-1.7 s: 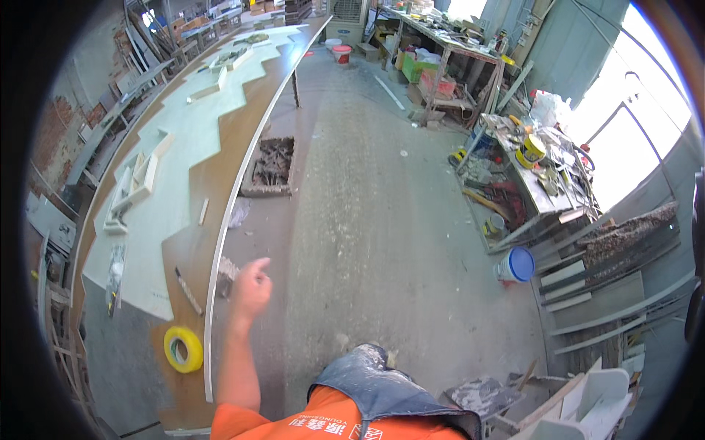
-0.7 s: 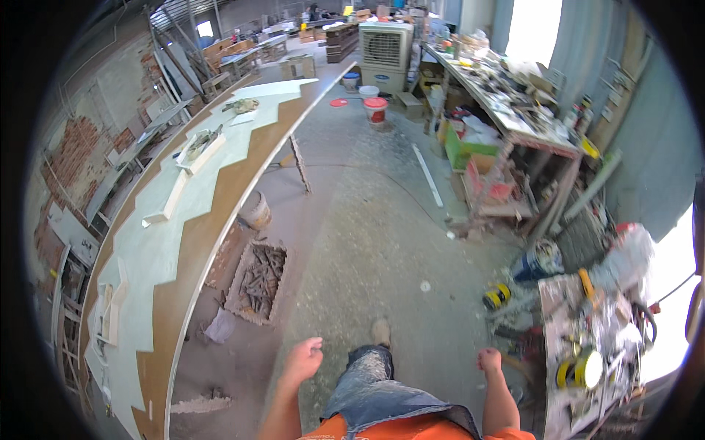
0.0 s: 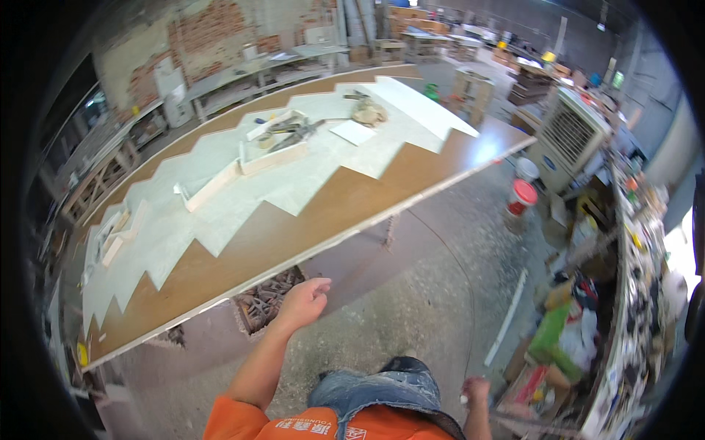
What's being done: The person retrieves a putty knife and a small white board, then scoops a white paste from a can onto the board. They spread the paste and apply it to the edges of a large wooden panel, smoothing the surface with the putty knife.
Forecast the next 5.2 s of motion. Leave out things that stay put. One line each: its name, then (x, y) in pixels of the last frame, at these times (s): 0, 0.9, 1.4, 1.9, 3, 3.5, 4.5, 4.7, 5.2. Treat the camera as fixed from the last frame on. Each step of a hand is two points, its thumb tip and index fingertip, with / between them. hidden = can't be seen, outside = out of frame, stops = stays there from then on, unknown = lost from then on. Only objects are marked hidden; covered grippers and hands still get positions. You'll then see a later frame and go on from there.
blue-handled putty knife: (263, 122) (263, 122) (263, 122) (267, 123) (356, 130) (379, 130) (369, 276) (371, 404) outside
small white board: (352, 132) (352, 132) (352, 132) (352, 132) (352, 132) (354, 139) (288, 392) outside outside
left hand: (319, 298)/(324, 283) (265, 128)/(259, 124) (271, 128)/(269, 129) (266, 130)/(270, 126) (342, 115)/(342, 118) (361, 148)/(363, 151) (306, 417)/(288, 404) outside outside
right hand: (469, 377)/(466, 380) (385, 263)/(383, 269) (413, 176)/(413, 178) (418, 130)/(420, 130) (356, 150)/(360, 148) (384, 144)/(384, 141) (373, 270)/(349, 275) (347, 413)/(326, 419) outside

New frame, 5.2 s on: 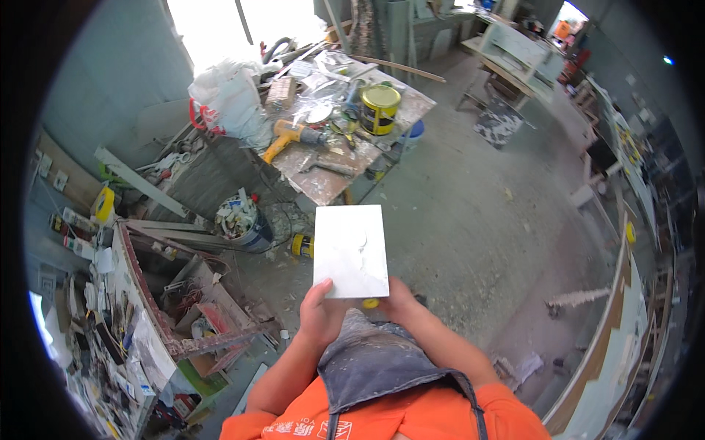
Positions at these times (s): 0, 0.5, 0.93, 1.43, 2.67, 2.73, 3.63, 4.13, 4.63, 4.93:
blue-handled putty knife: (371, 301) (358, 260) (358, 227) (371, 219) (371, 211) (369, 211) (372, 212) (376, 206) stops
small white board: (350, 251) (328, 238) (323, 213) (329, 200) (324, 200) (323, 201) (324, 205) (327, 197) stops
wide gray scraper: (326, 166) (326, 166) (320, 160) (354, 170) (341, 171) (338, 169) (301, 176) (350, 175) (340, 175) (320, 175)
left hand: (328, 281)/(342, 261) (333, 260)/(332, 255) (344, 226)/(338, 224) (357, 203)/(362, 206) (356, 196)/(362, 200) (354, 197)/(360, 200) (358, 199)/(361, 202) (364, 195)/(362, 195) stops
right hand: (374, 274)/(359, 276) (355, 198)/(354, 193) (343, 172)/(343, 168) (383, 184)/(367, 177) (372, 181)/(354, 175) (365, 180)/(350, 172) (330, 178)/(314, 177) (385, 183)/(370, 179) (369, 179)/(348, 178) (353, 175)/(335, 175)

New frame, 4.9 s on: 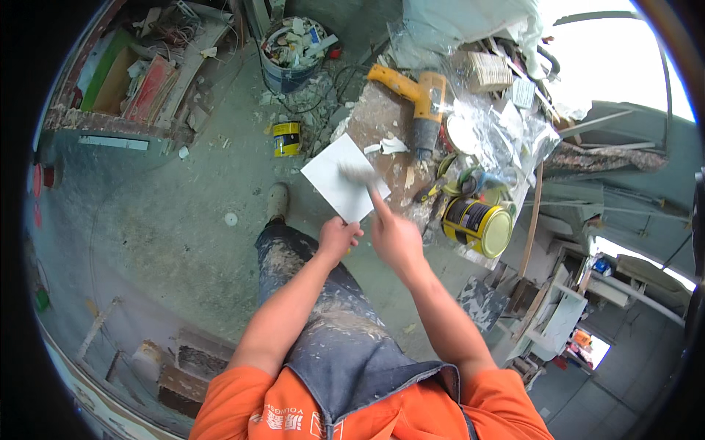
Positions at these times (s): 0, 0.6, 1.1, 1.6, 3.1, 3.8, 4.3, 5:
blue-handled putty knife: (347, 245) (340, 239) (335, 234) (346, 262) (67, 208) (93, 237) (56, 189) (365, 218)
small white board: (344, 178) (340, 181) (343, 180) (372, 212) hidden hidden hidden hidden
wide gray scraper: (367, 184) (365, 153) (371, 147) (435, 217) (277, 169) (183, 74) (289, 169) (387, 222)
left hand: (358, 225)/(358, 228) (355, 225)/(353, 229) (344, 206)/(346, 212) (358, 227)/(363, 222) (41, 197)/(54, 206) (55, 190)/(82, 177) unknown
right hand: (380, 224)/(376, 194) (375, 202)/(375, 177) (385, 182)/(388, 159) (436, 251)/(437, 227) (295, 223)/(297, 175) (200, 122)/(210, 75) (302, 213)/(308, 175) (385, 257)/(392, 234)

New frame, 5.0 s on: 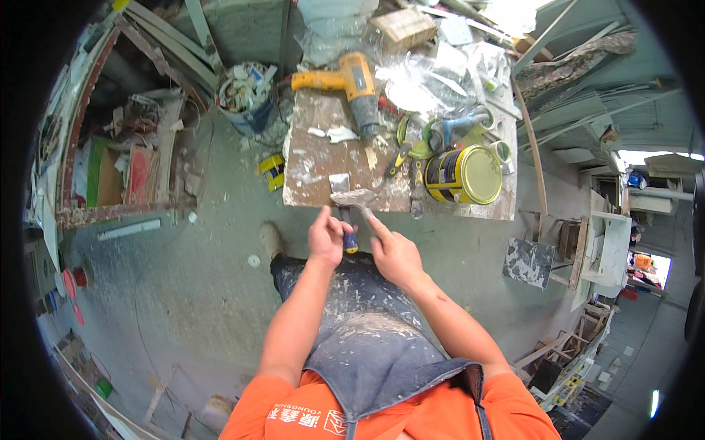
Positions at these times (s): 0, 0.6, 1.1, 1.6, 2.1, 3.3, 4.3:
blue-handled putty knife: (345, 212) (345, 212) (349, 210) (345, 209) (334, 215) (335, 210) (331, 206)
wide gray scraper: (361, 207) (347, 182) (351, 195) (344, 156) (383, 167) (343, 212) (333, 172)
left hand: (325, 210)/(330, 226) (352, 216)/(354, 215) (355, 216)/(357, 217) (348, 212)/(353, 220) (339, 217)/(351, 224) (341, 213)/(342, 215) (337, 210)/(340, 218)
right hand: (373, 241)/(373, 216) (360, 221)/(356, 196) (363, 222)/(358, 194) (359, 182)/(356, 163) (396, 201)/(395, 180) (357, 235)/(348, 210) (353, 205)/(345, 184)

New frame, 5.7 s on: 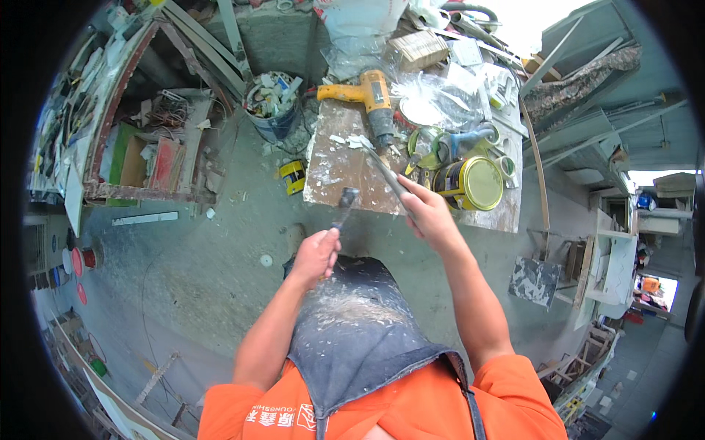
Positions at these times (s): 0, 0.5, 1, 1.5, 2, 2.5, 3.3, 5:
blue-handled putty knife: (342, 217) (325, 238) (296, 203) (449, 221) (493, 226) (499, 217) hidden (524, 211)
wide gray scraper: (386, 174) (395, 226) (367, 168) stops
round gold can lid: (483, 183) (483, 183) (483, 183) (483, 183) (483, 185) (494, 170) (501, 161) (484, 189)
left hand: (336, 230)/(337, 249) (325, 262)/(306, 261) (306, 213)/(312, 196) (403, 198)/(399, 206) (464, 210)/(485, 165) (489, 189)/(487, 158) (502, 177)/(493, 157) (484, 215)/(492, 176)
right hand: (403, 201)/(399, 182) (426, 248)/(403, 226) (345, 217)/(353, 181) (447, 243)/(438, 243) (495, 246)/(489, 240) (504, 235)/(495, 229) (482, 188)/(473, 189) (537, 231)/(527, 214)

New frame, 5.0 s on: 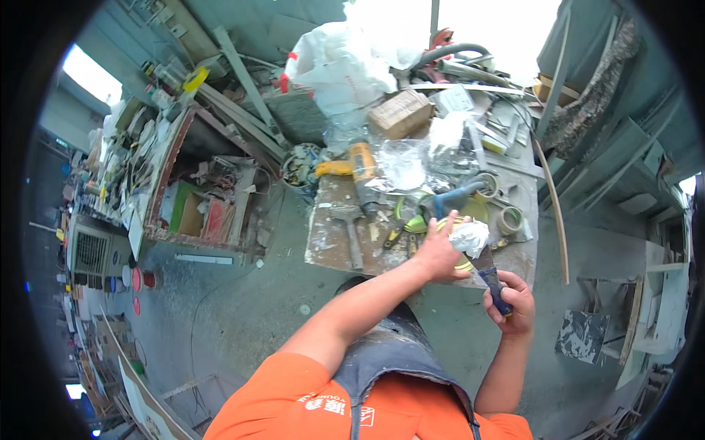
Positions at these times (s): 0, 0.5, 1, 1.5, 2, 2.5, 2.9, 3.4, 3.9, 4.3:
blue-handled putty knife: (487, 269) (415, 249) (192, 249) (143, 233) (137, 225) (332, 264) (448, 306) (455, 303) stops
left hand: (466, 274)/(472, 230) (353, 277)/(336, 247) (149, 273)/(155, 266) (146, 262)/(149, 254) (144, 268)/(150, 261) (233, 253)/(237, 253) (358, 241)/(373, 214) (434, 272)/(470, 228) unknown
right hand: (505, 291)/(492, 272) (432, 274)/(424, 252) (198, 256)/(199, 247) (149, 236)/(148, 228) (143, 229)/(140, 222) (324, 279)/(330, 275) (437, 319)/(437, 314) (444, 318)/(443, 312) (443, 315)/(440, 310) (450, 318)/(447, 311)

